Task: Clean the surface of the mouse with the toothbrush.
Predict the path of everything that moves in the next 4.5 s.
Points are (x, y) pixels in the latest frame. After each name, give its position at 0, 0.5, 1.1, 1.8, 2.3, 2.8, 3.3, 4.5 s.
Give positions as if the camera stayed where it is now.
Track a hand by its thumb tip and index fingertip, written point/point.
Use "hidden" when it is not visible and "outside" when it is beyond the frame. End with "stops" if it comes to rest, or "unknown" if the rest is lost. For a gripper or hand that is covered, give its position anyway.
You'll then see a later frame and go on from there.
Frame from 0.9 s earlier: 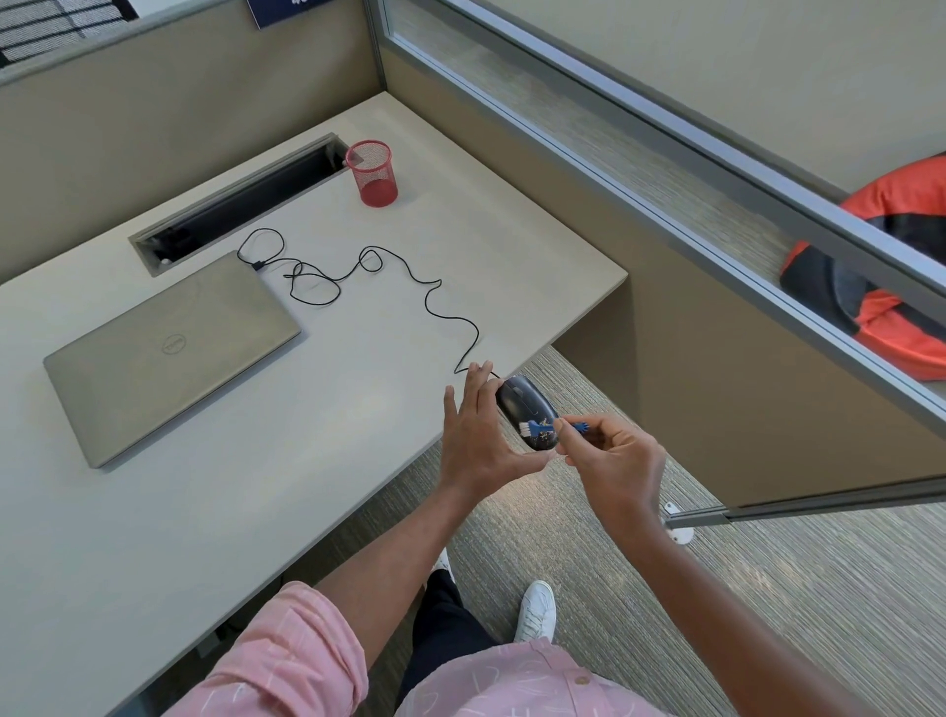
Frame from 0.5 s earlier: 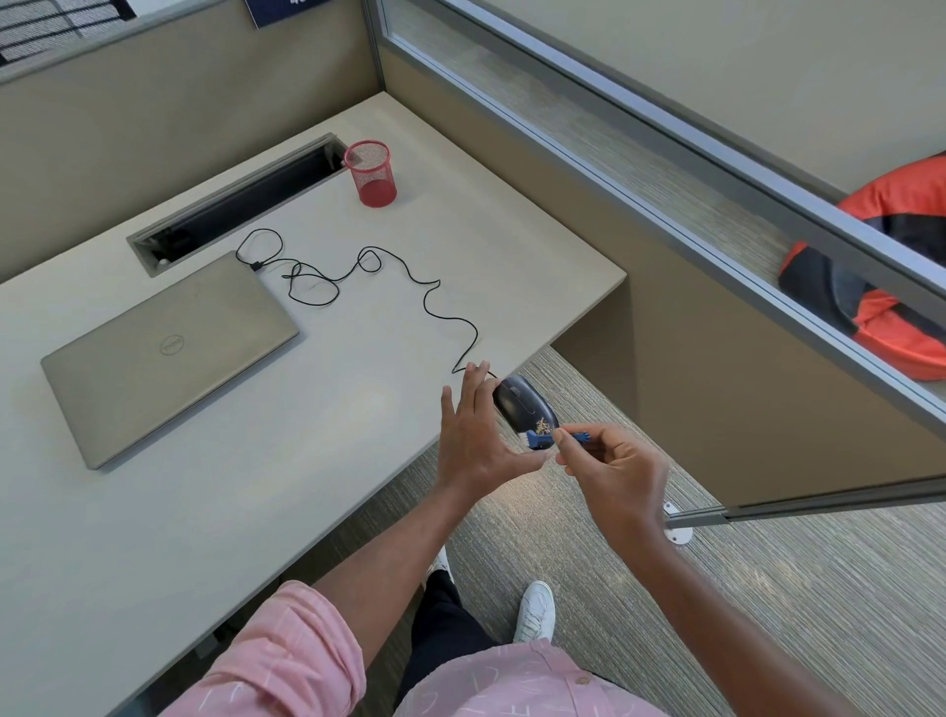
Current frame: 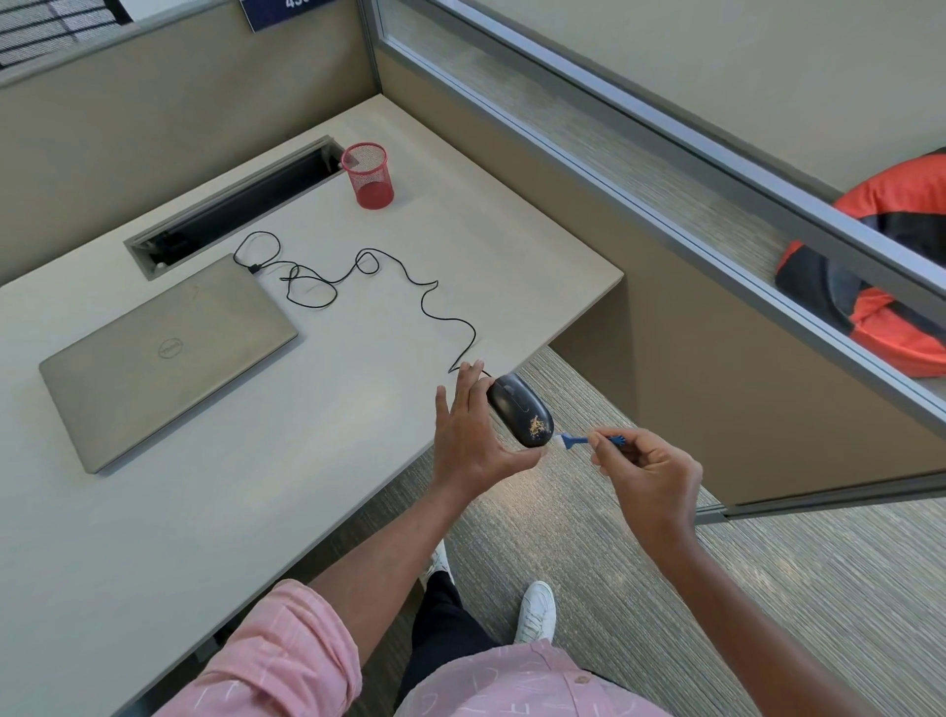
small blue toothbrush: (590, 441) (569, 433) (564, 436) (557, 438) (587, 437) (574, 427) (574, 427) (589, 426)
right hand: (593, 440)/(598, 430) (578, 432)/(580, 424) (573, 434)/(576, 429) (564, 437)/(567, 431) (594, 430)/(598, 426) (584, 422)/(587, 423) (583, 421)/(587, 420) (598, 419)/(601, 422)

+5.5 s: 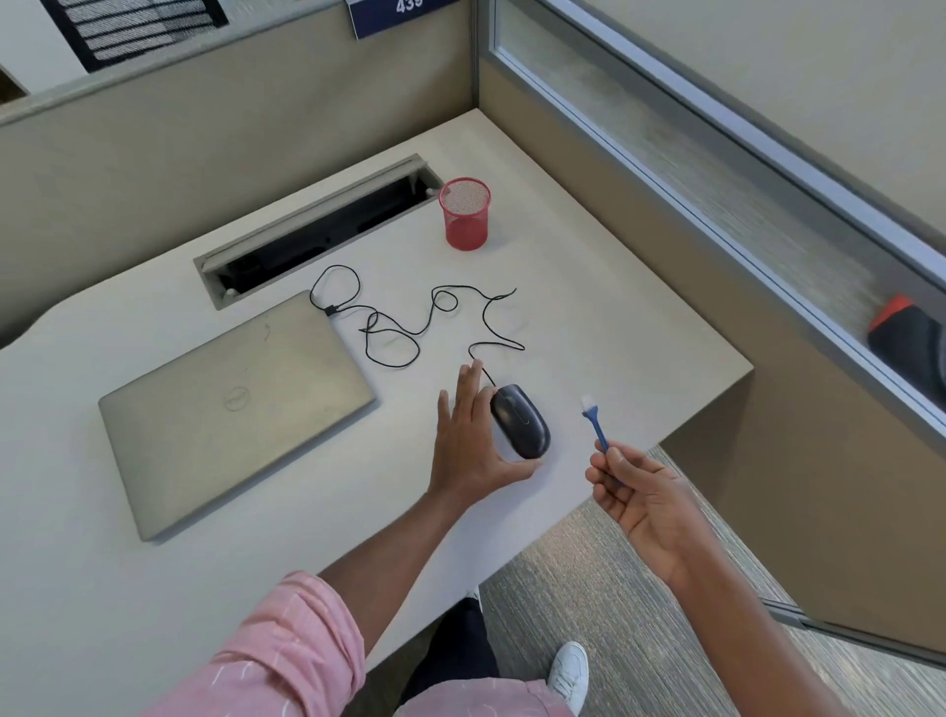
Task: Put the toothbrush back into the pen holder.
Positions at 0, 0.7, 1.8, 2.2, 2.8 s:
black wired mouse: (520, 421) (487, 380) stops
small blue toothbrush: (599, 432) (549, 385) (476, 174) (458, 167) (455, 207)
left hand: (539, 457)/(493, 394) (504, 409)/(458, 354) (496, 408)/(439, 344) stops
right hand: (609, 456)/(595, 447) (556, 397)/(548, 392) (470, 170)/(471, 172) (453, 171)/(458, 169) (465, 219)/(457, 214)

